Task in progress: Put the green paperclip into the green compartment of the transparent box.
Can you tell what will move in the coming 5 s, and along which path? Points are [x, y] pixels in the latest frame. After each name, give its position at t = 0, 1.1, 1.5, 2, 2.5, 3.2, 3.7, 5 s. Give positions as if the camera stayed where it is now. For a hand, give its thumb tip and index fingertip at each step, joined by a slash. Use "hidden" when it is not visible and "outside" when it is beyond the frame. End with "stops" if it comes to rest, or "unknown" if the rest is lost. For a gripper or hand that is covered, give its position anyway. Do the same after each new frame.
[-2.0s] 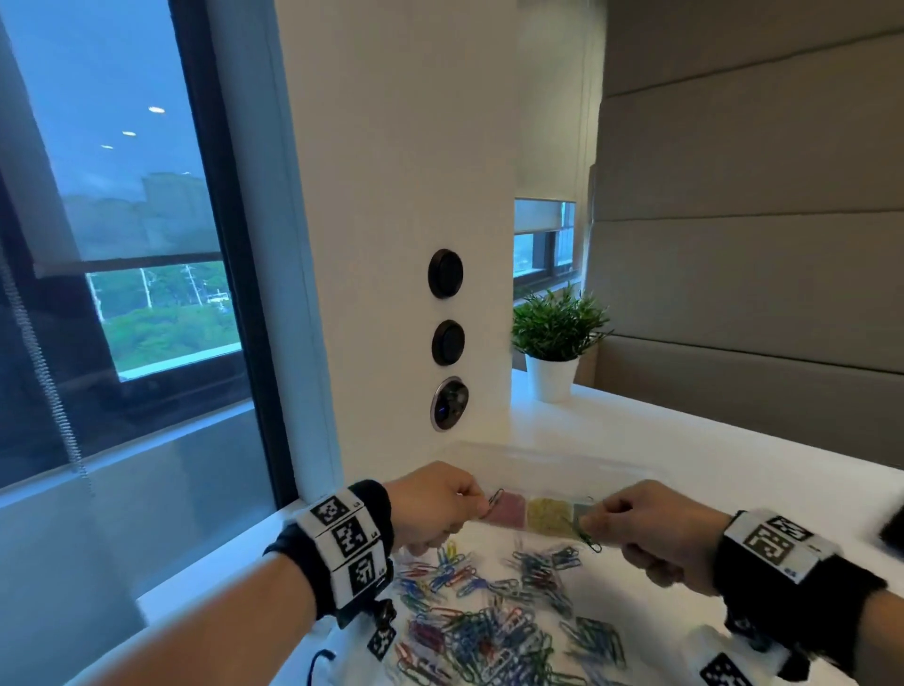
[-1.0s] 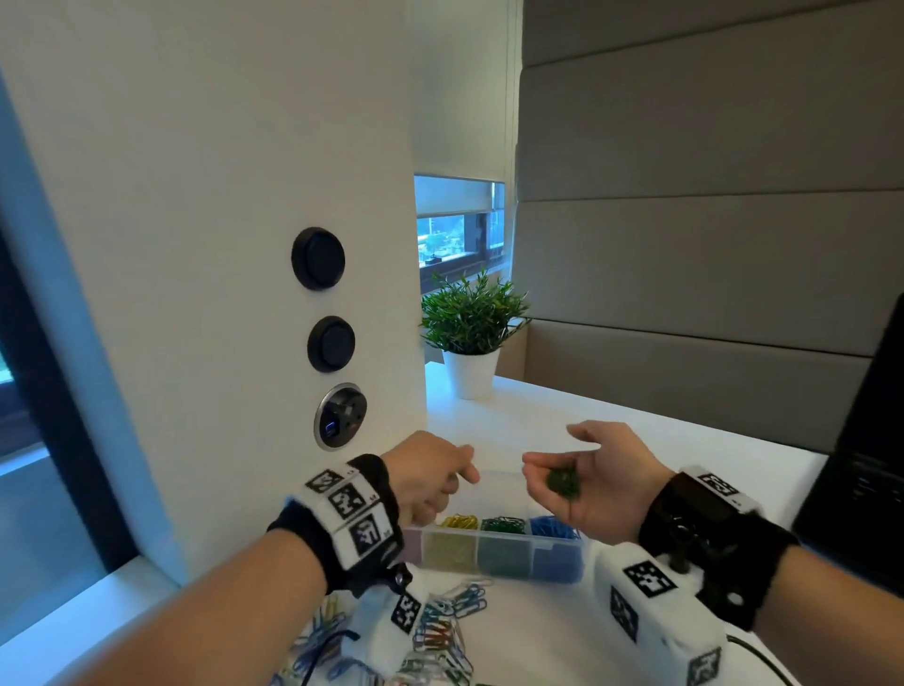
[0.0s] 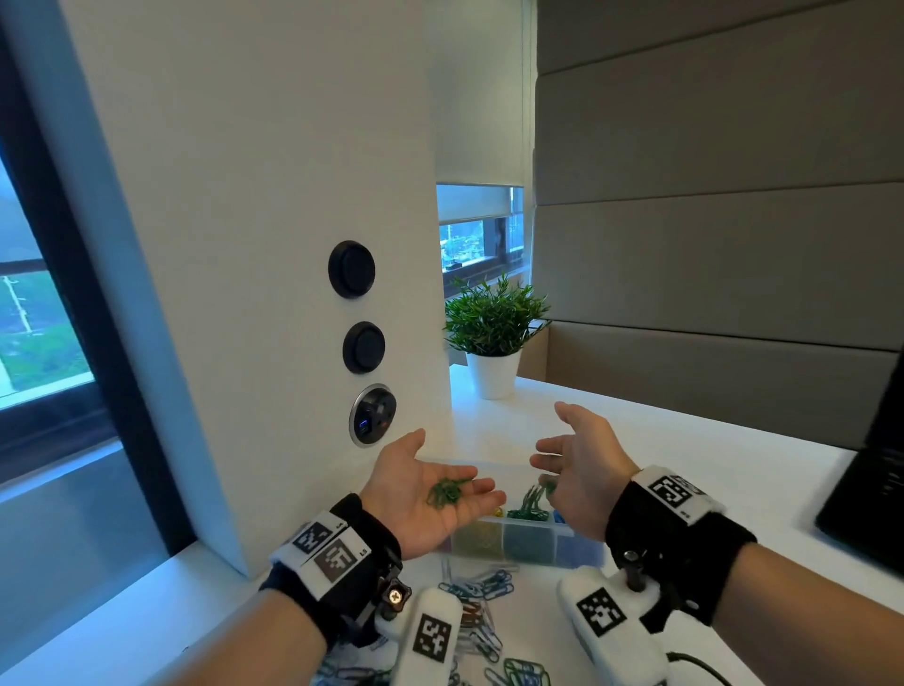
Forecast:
left hand: [435, 433]/[483, 479] [489, 416]/[510, 450] [456, 580]/[455, 587] outside outside [448, 653]/[459, 650] [444, 634]/[464, 649] [482, 670]/[476, 678]
right hand: [546, 413]/[529, 446] [565, 496]/[560, 462] [550, 542]/[536, 540] [550, 685]/[523, 669] outside/[527, 677] outside/[535, 680] outside/[552, 677] [556, 640]/[555, 652]

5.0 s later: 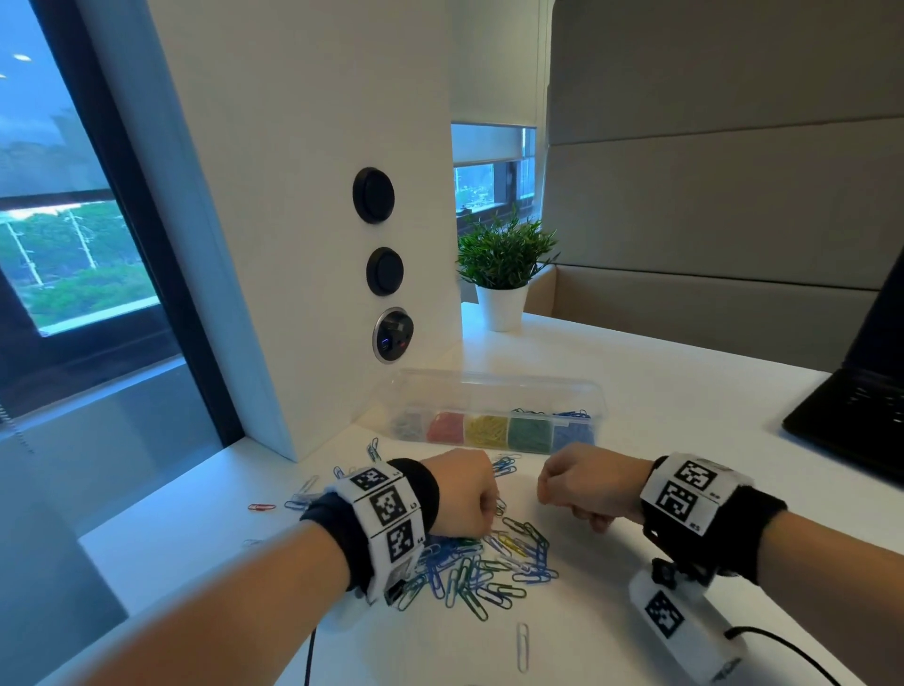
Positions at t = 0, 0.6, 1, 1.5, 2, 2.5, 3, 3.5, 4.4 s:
bunch of green paperclips: hidden [413, 464] hidden hidden hidden [410, 472] [487, 496] hidden hidden
bunch of green paperclips: hidden hidden [565, 481] hidden hidden hidden hidden [560, 461] hidden
left hand: [490, 517]/[485, 525] [428, 459]/[421, 458] [473, 511]/[472, 518] [460, 526]/[456, 527] [455, 505]/[454, 499] [419, 457]/[421, 463] [495, 509]/[502, 501] [491, 507]/[488, 501] [424, 450]/[413, 454]
right hand: [550, 498]/[549, 505] [535, 522]/[552, 535] [561, 477]/[553, 465] [508, 492]/[535, 512] [513, 530]/[519, 537] [513, 513]/[525, 515] [528, 498]/[551, 514] [536, 455]/[532, 453] [486, 488]/[476, 490]

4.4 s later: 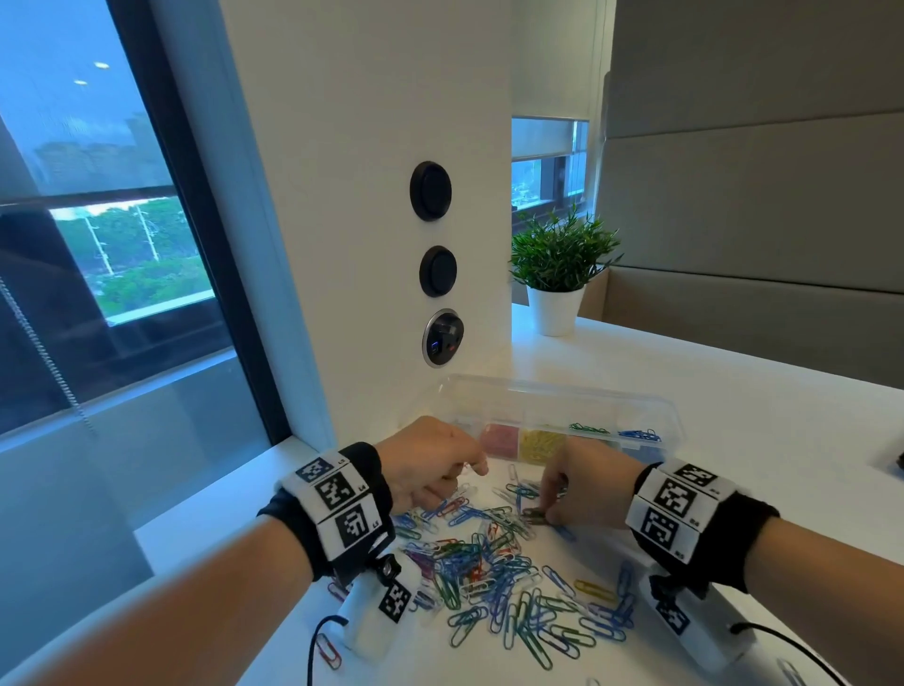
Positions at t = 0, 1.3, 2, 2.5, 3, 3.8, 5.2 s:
left hand: [478, 467]/[468, 471] [512, 517]/[505, 531] [450, 481]/[439, 495] [444, 565]/[446, 577] [456, 603]/[464, 590] [432, 521]/[412, 540] [479, 591]/[462, 598]
right hand: [544, 512]/[532, 512] [562, 514]/[559, 525] [567, 509]/[576, 523] [507, 579]/[487, 575] [525, 577]/[514, 585] [478, 618]/[456, 601] [540, 662]/[546, 651]

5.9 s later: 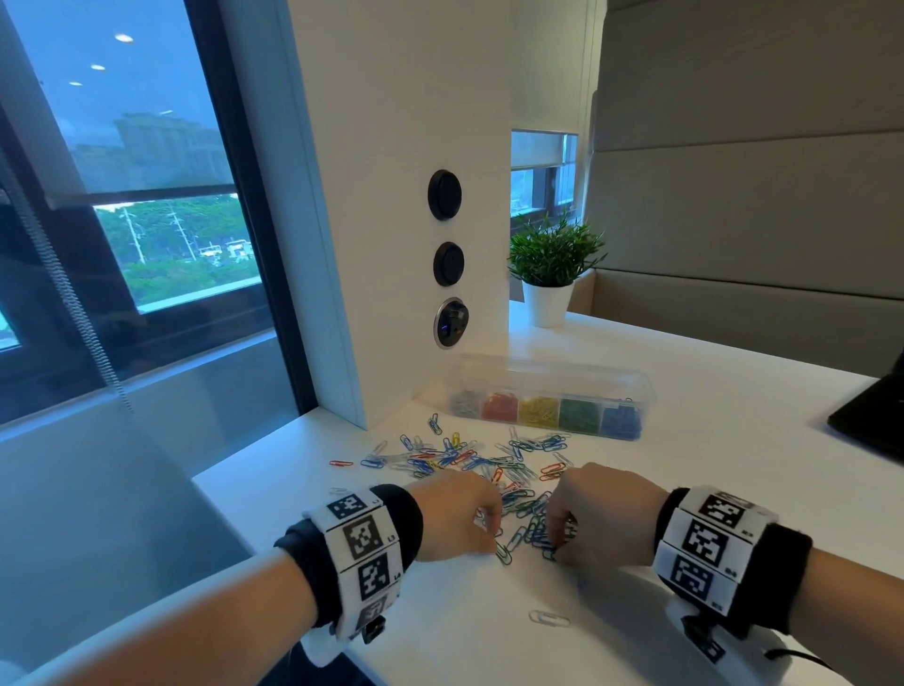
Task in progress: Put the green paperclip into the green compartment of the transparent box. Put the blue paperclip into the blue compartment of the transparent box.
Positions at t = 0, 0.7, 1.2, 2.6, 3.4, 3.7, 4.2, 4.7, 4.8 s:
bunch of green paperclips: hidden hidden hidden hidden [484, 463] [523, 400] hidden hidden hidden
bunch of green paperclips: hidden hidden hidden hidden [531, 475] [587, 389] hidden hidden hidden
left hand: [502, 538]/[497, 530] [496, 504]/[484, 527] [510, 476]/[495, 491] [482, 473]/[472, 489] [480, 460]/[458, 473] [517, 396]/[508, 405] [566, 367]/[563, 382] [537, 329]/[540, 350] [540, 326]/[546, 345]
right hand: [548, 548]/[542, 543] [561, 507]/[574, 514] [570, 493]/[575, 500] [530, 504]/[518, 510] [541, 482]/[547, 492] [594, 392]/[604, 403] [606, 355]/[600, 371] [600, 344]/[585, 351] [610, 346]/[598, 349]

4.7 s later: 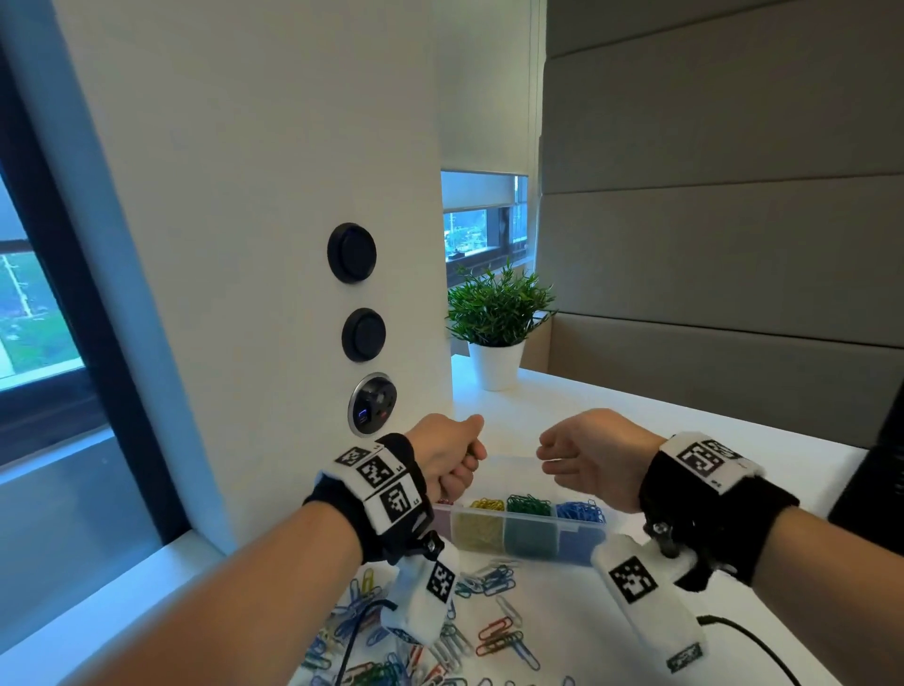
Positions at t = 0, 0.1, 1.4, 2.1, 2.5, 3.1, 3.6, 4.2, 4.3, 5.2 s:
blue paperclip: hidden hidden hidden hidden hidden hidden hidden [522, 465] [515, 458] [463, 471]
left hand: [473, 420]/[475, 453] [476, 415]/[482, 446] [525, 476]/[536, 478] [524, 477]/[523, 482] [523, 460]/[515, 471] [527, 492]/[532, 490] [533, 493]/[540, 493] [527, 443]/[522, 450] [517, 434]/[513, 442] [458, 448]/[451, 455]
right hand: [551, 440]/[533, 447] [563, 442]/[550, 441] [560, 487]/[556, 439] [557, 489]/[556, 441] [556, 490]/[554, 445] [555, 491]/[552, 450] [554, 491]/[552, 447] [556, 490]/[551, 451] [555, 491]/[552, 451] [619, 538]/[601, 461]

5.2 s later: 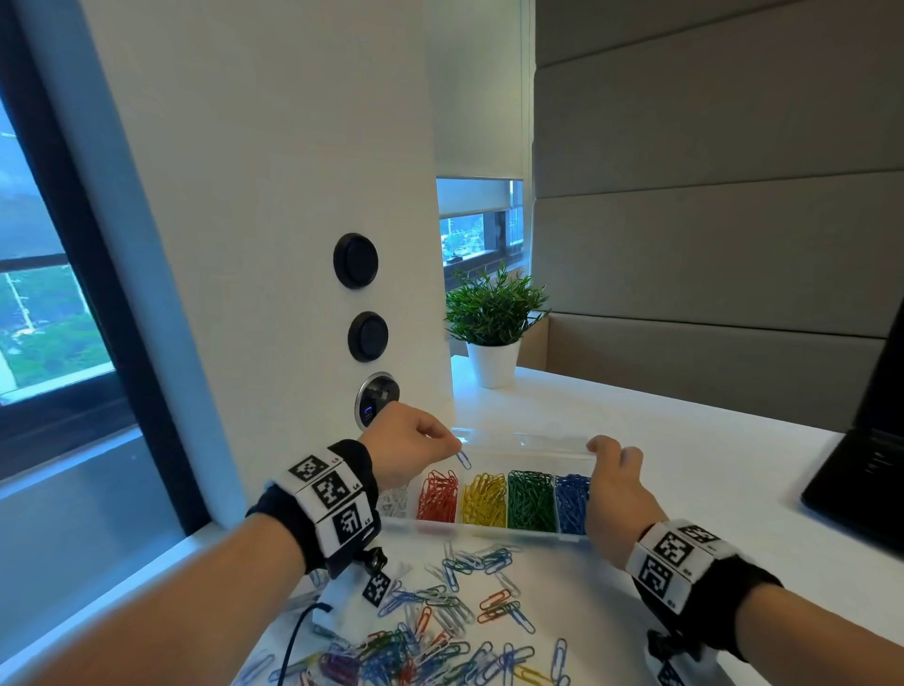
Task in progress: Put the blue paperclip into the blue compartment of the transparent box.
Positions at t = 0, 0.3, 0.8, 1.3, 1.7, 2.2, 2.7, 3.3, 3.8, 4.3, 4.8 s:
transparent compartment box: [484, 495] [485, 499] [504, 508] [483, 504] [483, 505] [476, 514] [476, 523] stops
blue paperclip: [463, 458] [479, 467] hidden hidden hidden hidden hidden hidden hidden hidden hidden
left hand: [458, 437]/[452, 444] [474, 444]/[470, 452] [523, 444]/[529, 453] [424, 460]/[435, 456] [409, 458]/[403, 447] [370, 443]/[385, 446] outside/[474, 643] outside [487, 679]/[501, 680] outside/[473, 684] [452, 683]/[467, 680]
right hand: [608, 517]/[591, 448] [609, 520]/[591, 448] [589, 501]/[592, 454] [599, 505]/[611, 456] [610, 511]/[608, 479] [593, 492]/[598, 469] [587, 615]/[559, 591] [582, 685]/outside outside outside outside

